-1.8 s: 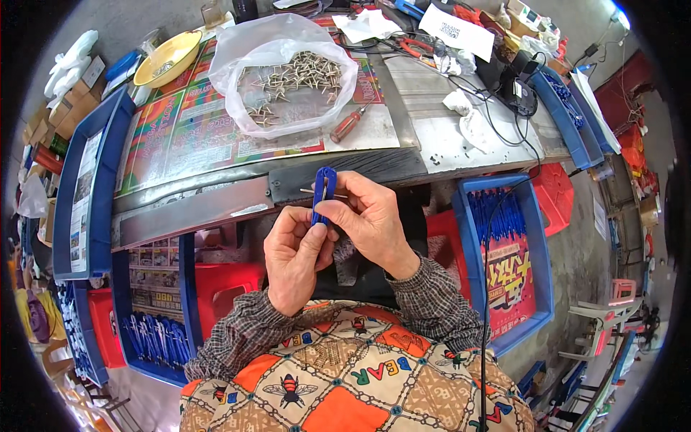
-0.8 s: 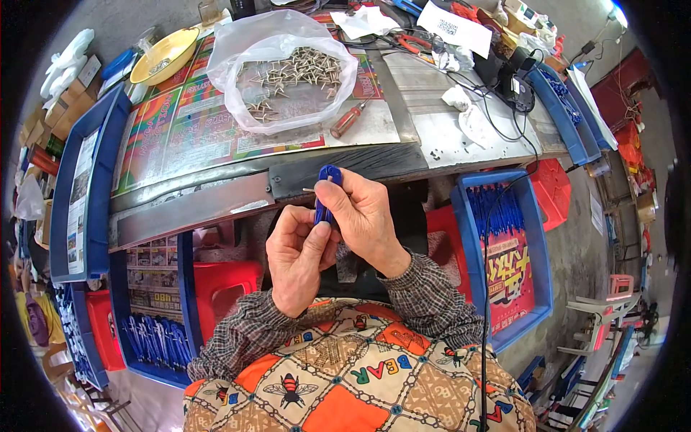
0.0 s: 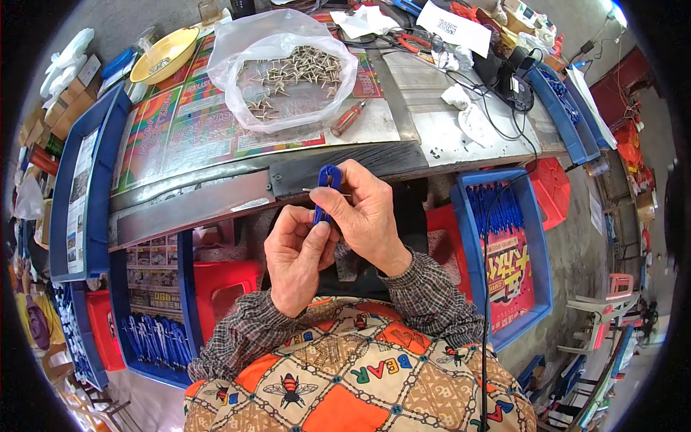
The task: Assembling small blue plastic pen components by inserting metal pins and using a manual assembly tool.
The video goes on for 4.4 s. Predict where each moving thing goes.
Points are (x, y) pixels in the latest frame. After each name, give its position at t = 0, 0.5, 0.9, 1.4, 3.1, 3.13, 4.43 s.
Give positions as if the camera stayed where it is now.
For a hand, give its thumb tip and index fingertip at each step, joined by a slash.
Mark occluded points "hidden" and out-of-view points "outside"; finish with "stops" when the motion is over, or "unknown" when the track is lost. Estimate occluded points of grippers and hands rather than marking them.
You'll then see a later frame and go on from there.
blue plastic compass with metal cross screw: (326, 193) (325, 209) (310, 235) (166, 310) hidden hidden hidden
left hand: (323, 223)/(321, 223) (324, 231)/(322, 229) (318, 248)/(296, 229) (174, 317)/(163, 310) (78, 250)/(78, 248) (78, 240)/(77, 238) (72, 176)/(69, 177)
right hand: (317, 186)/(327, 194) (325, 178)/(326, 183) (319, 209)/(317, 210) (320, 207)/(318, 210) (329, 202)/(331, 208) (329, 203)/(331, 208) (319, 208)/(321, 212)

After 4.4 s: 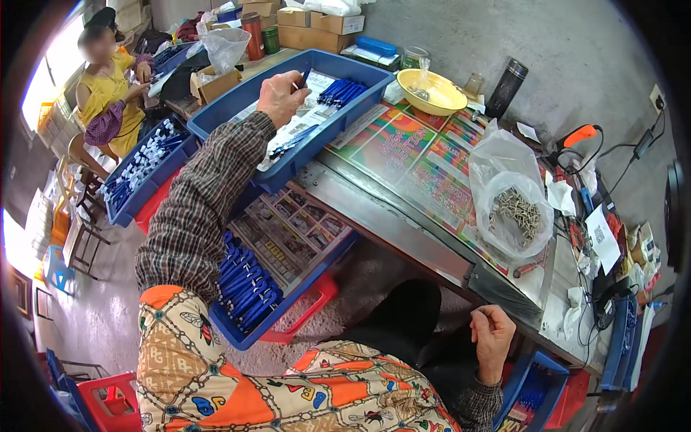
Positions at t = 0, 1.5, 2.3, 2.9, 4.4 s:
single blue plastic compass leg: (303, 80) (469, 300) (459, 289) (444, 272) (455, 319)
left hand: (306, 92)/(300, 88) (478, 296)/(485, 287) (465, 278)/(471, 272) (450, 265)/(457, 259) (469, 316)/(464, 318)
right hand: (477, 313)/(474, 316) (448, 342)/(456, 347) (486, 291)/(490, 289) (490, 229)/(493, 229) (479, 323)/(478, 325)

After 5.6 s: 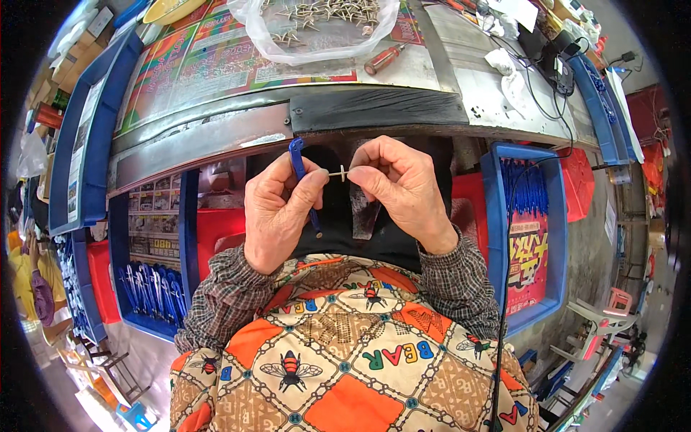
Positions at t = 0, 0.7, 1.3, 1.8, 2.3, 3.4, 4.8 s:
single blue plastic compass leg: (304, 187) (307, 187) (310, 188) (312, 190) (311, 190) (321, 195) (286, 218)
threaded metal pin with center wheel: (342, 173) (347, 173) (349, 175) (352, 177) (351, 177) (368, 188) (315, 220)
left hand: (321, 172)/(323, 179) (324, 172)/(325, 178) (326, 174)/(327, 181) (329, 176)/(329, 183) (329, 176)/(329, 182) (325, 187)/(339, 184) (279, 222)/(284, 209)
right hand: (351, 170)/(356, 171) (354, 173)/(358, 172) (357, 174)/(362, 174) (359, 173)/(364, 179) (359, 177)/(362, 175) (357, 195)/(363, 181) (305, 237)/(319, 213)

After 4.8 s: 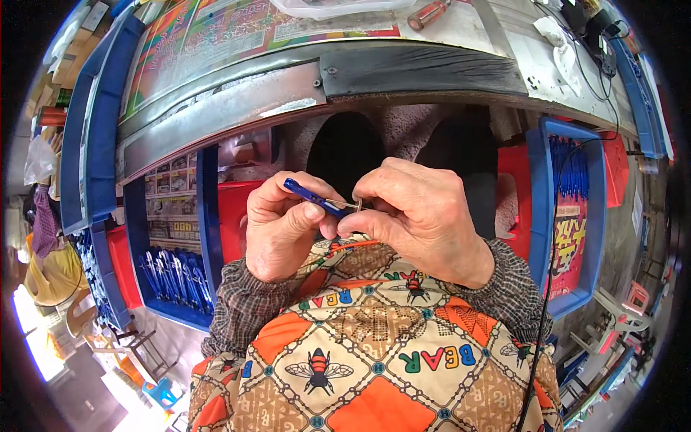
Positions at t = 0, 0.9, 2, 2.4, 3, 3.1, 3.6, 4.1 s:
single blue plastic compass leg: (322, 203) (322, 202) (330, 195) (338, 198) (336, 188) (334, 189) stops
threaded metal pin with center wheel: (358, 205) (349, 204) (346, 199) (362, 201) (352, 196) stops
left hand: (313, 209)/(318, 192) (317, 211)/(322, 192) (328, 204)/(333, 189) (330, 209)/(333, 191) (335, 201)/(338, 188) stops
right hand: (346, 227)/(364, 198) (340, 226)/(354, 198) (354, 215)/(363, 201) (355, 214)/(375, 198) (360, 209)/(371, 199) (356, 206)/(371, 191) (350, 216)/(357, 191) (351, 218)/(358, 195)

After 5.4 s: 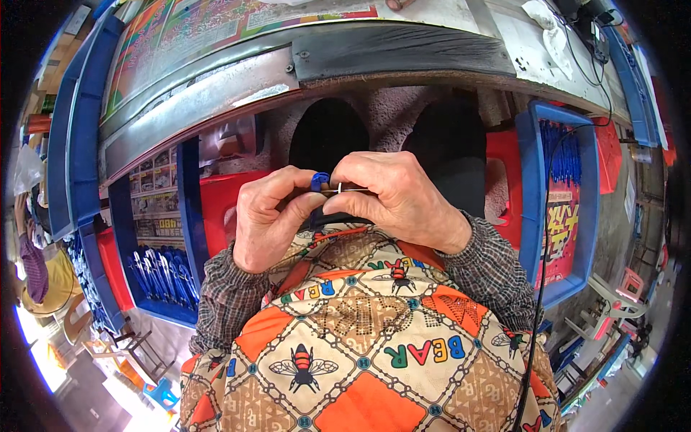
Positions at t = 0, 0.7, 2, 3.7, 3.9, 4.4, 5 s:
single blue plastic compass leg: (317, 187) (314, 202) (316, 196) (324, 207) (328, 210) (325, 174) (346, 202)
threaded metal pin with center wheel: (339, 189) (337, 189) (337, 184) (354, 188) (360, 179) (361, 219) (384, 174)
left hand: (318, 197)/(322, 183) (318, 198)/(323, 188) (320, 189)/(324, 183) (325, 195)/(329, 178) (318, 200)/(324, 169) (328, 204)/(326, 180) (330, 209)/(340, 190)
right hand: (334, 209)/(350, 189) (337, 208)/(347, 184) (332, 197)/(339, 173) (345, 204)/(355, 184) (351, 194)/(361, 175) (354, 238)/(364, 213) (368, 195)/(382, 179)

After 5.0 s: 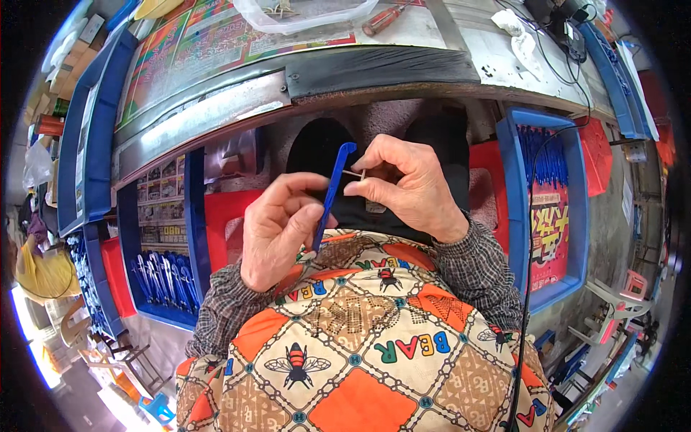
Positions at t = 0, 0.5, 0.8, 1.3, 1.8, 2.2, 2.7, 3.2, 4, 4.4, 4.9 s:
single blue plastic compass leg: (329, 200) (330, 220) (327, 217) (333, 228) (347, 231) (353, 198) (354, 191) (352, 193) (351, 171) (367, 174) (375, 177)
threaded metal pin with center wheel: (362, 175) (356, 204) (360, 190) (361, 191) (372, 191) (380, 195) (380, 189) (379, 184) (371, 182) (383, 186) (390, 189)
left hand: (316, 205)/(325, 191) (338, 233)/(326, 177) (327, 236)/(312, 172) (325, 227)/(314, 168) (340, 238)/(328, 171) (355, 217)/(353, 181) (352, 208)/(352, 182) (352, 203)/(356, 183) (360, 176)/(359, 174) (379, 179)/(388, 172) (388, 182)/(392, 180)
right hand: (348, 194)/(360, 180) (345, 219)/(355, 201) (350, 205)/(360, 188) (350, 207)/(360, 191) (359, 208)/(369, 190) (365, 215)/(375, 194) (365, 207)/(371, 186) (362, 202)/(373, 180) (364, 195)/(378, 175) (443, 172)/(461, 153) (599, 191)/(596, 184)

